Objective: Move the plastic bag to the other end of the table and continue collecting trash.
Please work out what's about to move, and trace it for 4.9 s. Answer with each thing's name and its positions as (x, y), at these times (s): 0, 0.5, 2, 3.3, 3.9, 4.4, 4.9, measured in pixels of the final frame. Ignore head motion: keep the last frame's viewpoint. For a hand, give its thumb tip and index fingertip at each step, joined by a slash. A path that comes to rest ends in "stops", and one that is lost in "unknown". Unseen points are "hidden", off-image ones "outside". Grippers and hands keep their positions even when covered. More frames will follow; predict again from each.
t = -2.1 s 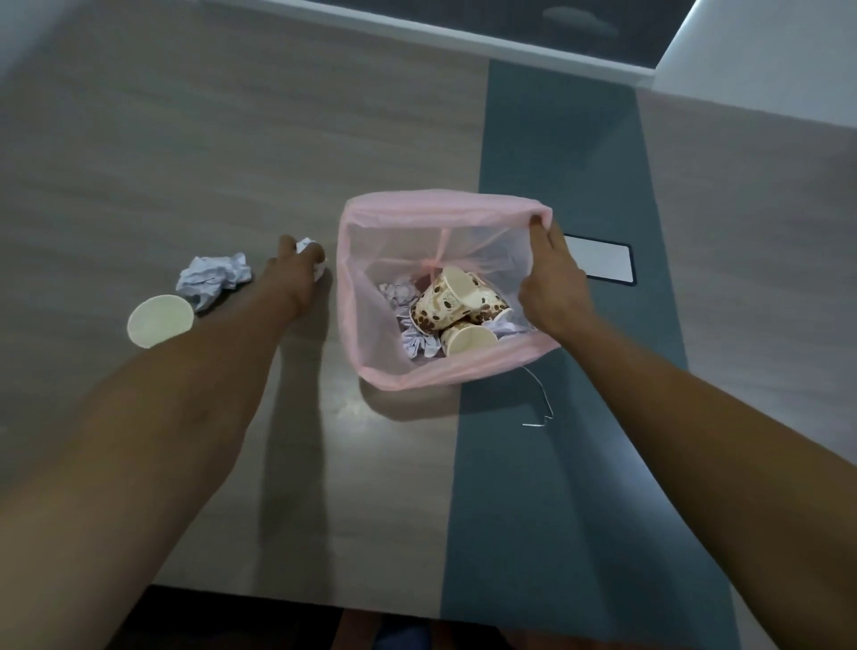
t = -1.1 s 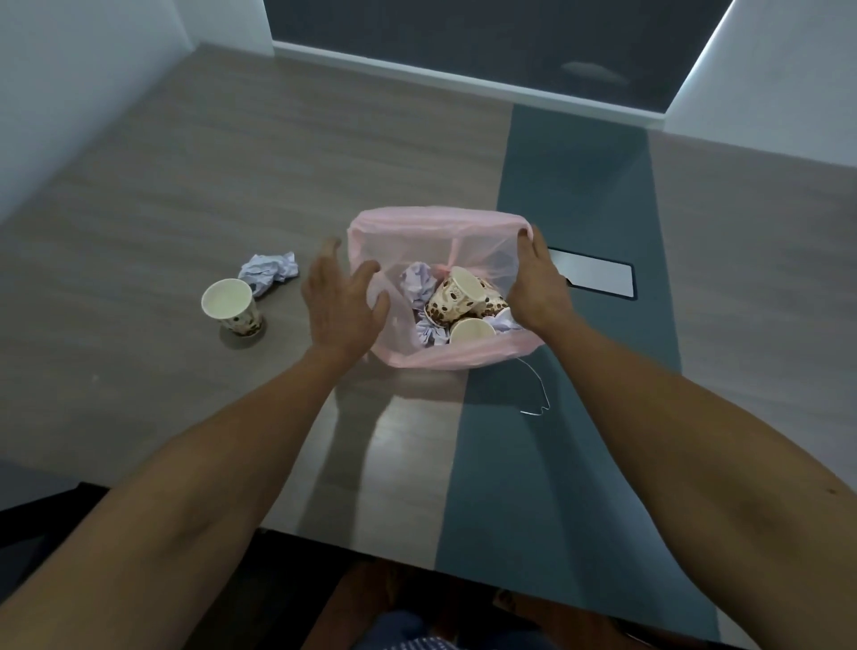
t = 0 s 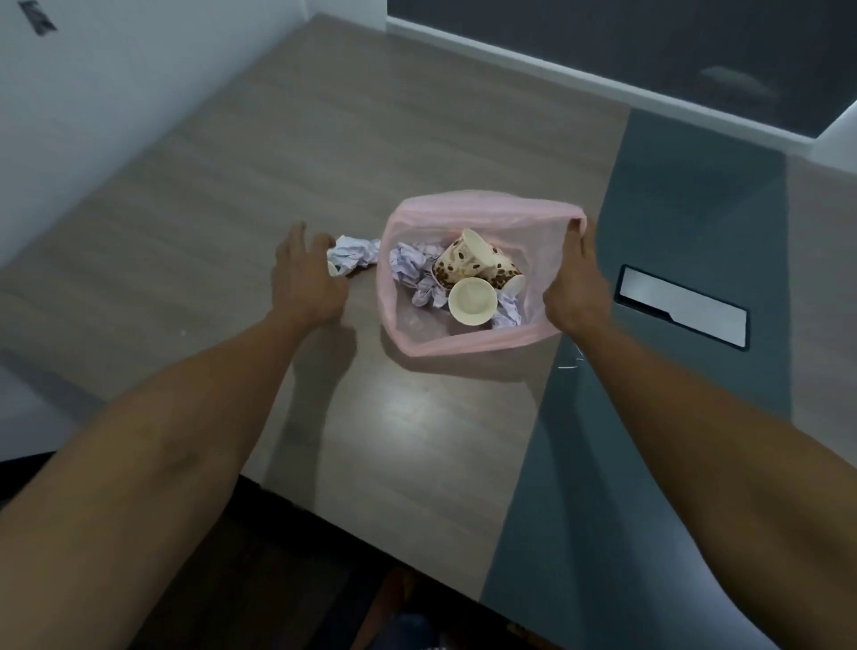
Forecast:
pink plastic bag: (475, 272) (461, 272) (457, 271) (459, 271) (451, 253) (454, 326) (473, 345)
crumpled paper ball: (354, 253) (354, 253) (362, 255) (418, 263) (400, 268) (388, 333) (421, 333)
patterned paper cup: (331, 265) (324, 249) (420, 310) (420, 310) (411, 306) (429, 342) (450, 384)
left hand: (336, 279)/(329, 246) (348, 257)/(299, 219) (362, 265)/(356, 246) (396, 279)/(391, 260) (357, 259)/(349, 196) (334, 312)/(339, 237) (355, 392)/(354, 296)
right hand: (559, 287)/(576, 221) (543, 297)/(552, 224) (533, 273)/(541, 213) (546, 286)/(542, 223) (559, 263)/(559, 191) (593, 336)/(582, 269) (610, 404)/(608, 306)

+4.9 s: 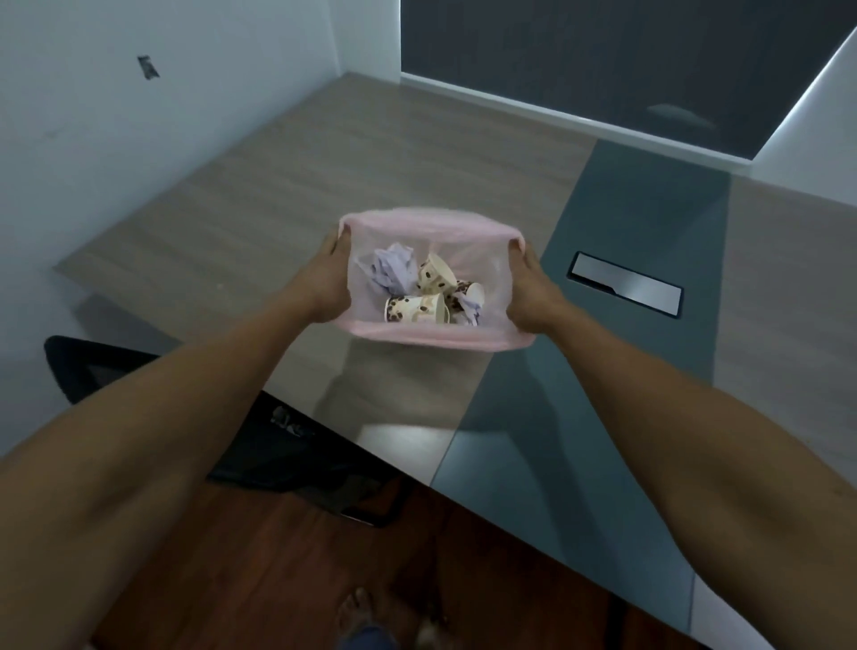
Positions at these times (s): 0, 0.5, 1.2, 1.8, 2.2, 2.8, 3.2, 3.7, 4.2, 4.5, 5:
pink plastic bag: (431, 279) (424, 322) stops
crumpled paper ball: (392, 267) (371, 329) stops
patterned paper cup: (414, 310) (391, 372) stops
black mesh office chair: (261, 429) (261, 429) (261, 429) (253, 448) (207, 484) (117, 473) (76, 464) (72, 479) (105, 449) stops
left hand: (336, 287)/(339, 220) (331, 335)/(338, 283) (141, 407)/(144, 364) (142, 445)/(78, 420) (64, 460)/(16, 434) outside outside outside (38, 482)/(40, 460) (112, 485)/(113, 472) (207, 480)/(168, 461)
right hand: (521, 307)/(516, 234) (463, 306)/(470, 305) (318, 465)/(327, 414) (288, 496)/(296, 485) (201, 573)/(202, 547) outside/(30, 580) outside (13, 575)/(40, 567) (147, 493)/(166, 474) (188, 460)/(198, 446) (221, 432)/(181, 427)

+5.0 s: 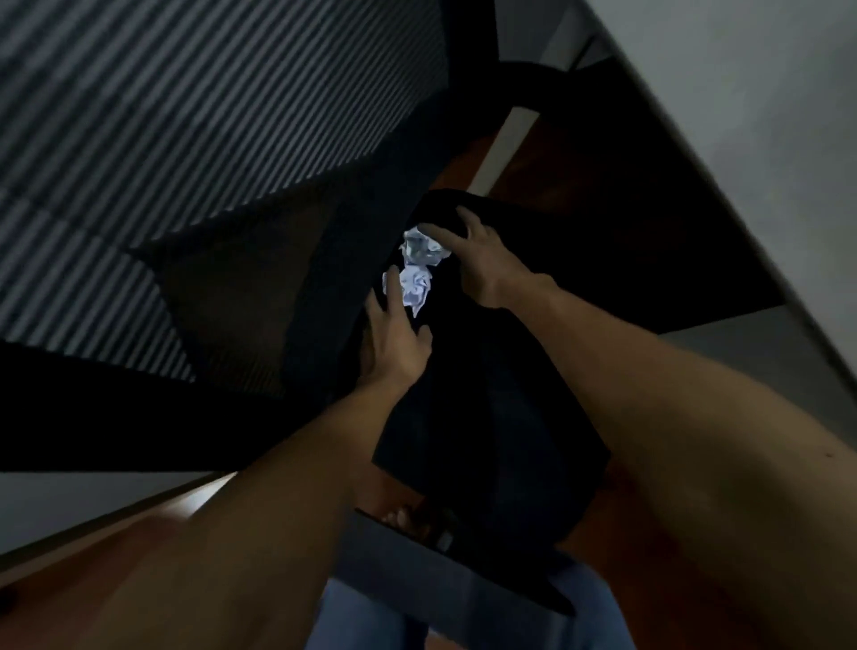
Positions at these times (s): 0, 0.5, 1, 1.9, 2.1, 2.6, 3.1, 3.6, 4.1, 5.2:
black mesh office chair: (362, 281) (362, 281) (362, 281) (362, 281) (362, 281) (362, 281) (362, 281) (362, 281) (402, 187) (527, 327)
crumpled paper ball: (412, 285) (415, 295) (605, 231) outside outside outside stops
crumpled paper ball: (424, 247) (460, 255) outside outside outside outside outside stops
left hand: (426, 329)/(391, 268) (427, 318)/(411, 282) (661, 307)/(647, 197) unknown
right hand: (479, 271)/(429, 226) (474, 277)/(461, 240) outside unknown

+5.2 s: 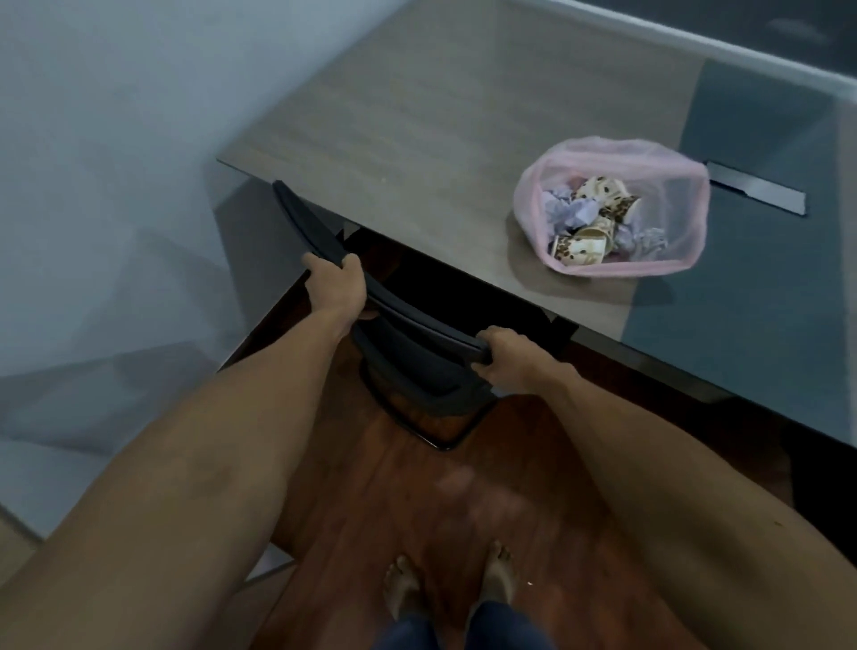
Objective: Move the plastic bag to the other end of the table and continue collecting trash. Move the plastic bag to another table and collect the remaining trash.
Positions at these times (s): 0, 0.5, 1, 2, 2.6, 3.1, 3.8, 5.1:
pink plastic bag: (612, 208) (612, 208) (612, 208) (605, 211) (610, 142) (467, 38) outside outside
patterned paper cup: (580, 248) (580, 248) (580, 248) (580, 248) (594, 193) (455, 124) outside outside
black mesh office chair: (408, 335) (449, 319) (441, 316) (413, 331) (413, 331) (413, 331) (413, 331) hidden
left hand: (345, 258)/(304, 255) (404, 239)/(360, 232) (404, 233)/(358, 216) (568, 222)/(557, 199) (564, 143)/(560, 92) (396, 65)/outside outside outside
right hand: (473, 365)/(475, 355) (545, 323)/(555, 310) (571, 311)/(567, 299) (688, 212)/(684, 194) (716, 132)/(721, 75) (591, 20)/outside outside outside

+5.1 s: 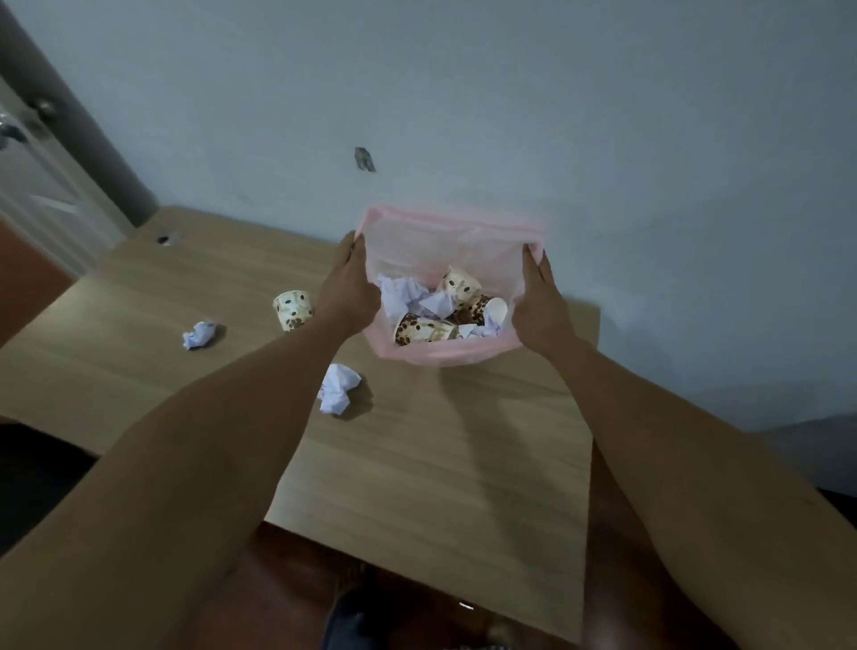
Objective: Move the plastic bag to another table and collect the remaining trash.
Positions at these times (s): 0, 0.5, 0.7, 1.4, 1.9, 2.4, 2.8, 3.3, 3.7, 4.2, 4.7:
pink plastic bag: (449, 285) (400, 297) (403, 309) (397, 310) (399, 307) (386, 305) (382, 305) (377, 301) (379, 301) (362, 296) (346, 298)
patterned paper cup: (423, 330) (403, 343) (398, 353) stops
crumpled paper ball: (337, 387) (337, 387) (337, 387) (346, 376) (412, 292) (411, 309) stops
patterned paper cup: (295, 311) (295, 311) (295, 311) (295, 311) (295, 311) (295, 311) (303, 319) (297, 272) (397, 286) (342, 266) (342, 266)
left hand: (368, 288)/(359, 234) (336, 303)/(339, 271) (309, 313)/(307, 306) (341, 387)/(323, 360) (407, 302)/(385, 279) (327, 296)/(325, 295) (297, 302)/(281, 278) (294, 287)/(282, 286) (367, 313)/(368, 304) (306, 321)/(309, 311) (257, 402)/(262, 374)
right hand: (531, 307)/(528, 246) (477, 324)/(481, 263) (472, 321)/(485, 260) (456, 327)/(464, 266) (465, 321)/(472, 260) (445, 314)/(446, 252) (436, 312)/(440, 256) (426, 309)/(433, 251) (435, 312)/(439, 252) (405, 305)/(405, 245) (384, 318)/(379, 260)

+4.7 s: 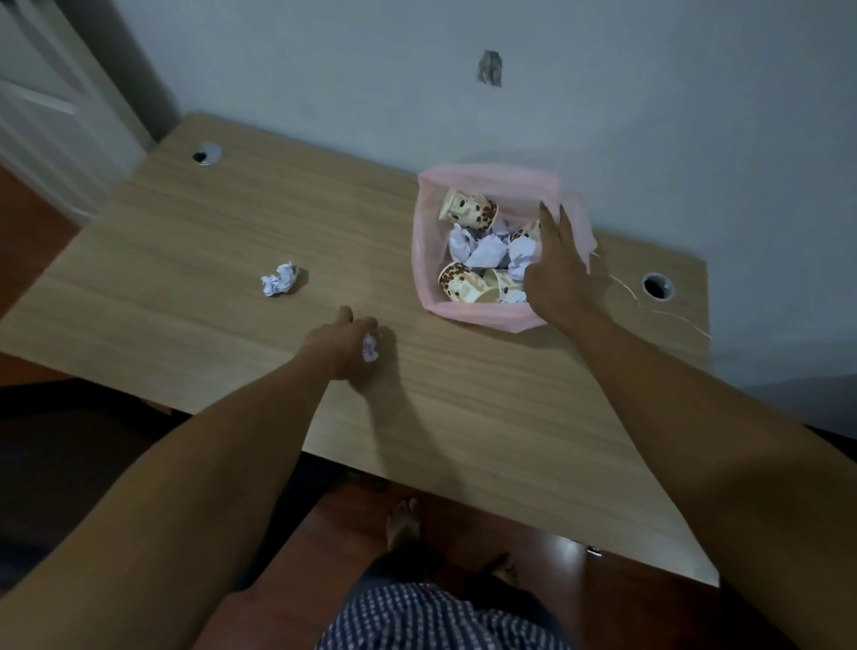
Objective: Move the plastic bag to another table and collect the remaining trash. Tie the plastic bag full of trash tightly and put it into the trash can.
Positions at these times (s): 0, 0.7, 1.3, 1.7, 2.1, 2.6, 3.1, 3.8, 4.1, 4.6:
pink plastic bag: (495, 247) (507, 240) (493, 242) (483, 239) (483, 239) (495, 236) (504, 239) (551, 204) (599, 184) (620, 193)
patterned paper cup: (463, 284) (463, 284) (463, 284) (463, 284) (463, 284) (463, 284) (463, 284) (508, 245) hidden hidden
crumpled paper ball: (522, 255) (522, 255) (522, 255) (522, 255) (522, 255) (522, 255) (522, 255) (558, 234) hidden hidden
patterned paper cup: (469, 209) (469, 209) (469, 209) (469, 209) (469, 209) (469, 209) (469, 209) (498, 176) hidden hidden
crumpled paper ball: (368, 348) (521, 210) (503, 213) (503, 213) (503, 213) hidden hidden hidden hidden hidden
crumpled paper ball: (279, 280) (279, 280) (279, 280) (305, 267) (335, 252) (509, 211) (515, 210) hidden hidden hidden
left hand: (376, 360)/(370, 327) (533, 234)/(506, 188) (413, 242)/(404, 223) (304, 285)/(303, 255) (338, 262)/(330, 247) (493, 225)/(502, 201) (450, 212)/(453, 210) (455, 148)/(469, 142) (467, 57)/(472, 36) (492, 79)/(493, 63)
right hand: (544, 272)/(545, 203) (578, 273)/(585, 206) (538, 263)/(539, 199) (524, 262)/(523, 207) (526, 265)/(521, 210) (551, 263)/(556, 203) (576, 264)/(581, 202) (671, 217)/(675, 191) (802, 169)/(847, 126) (779, 190)/(814, 192)

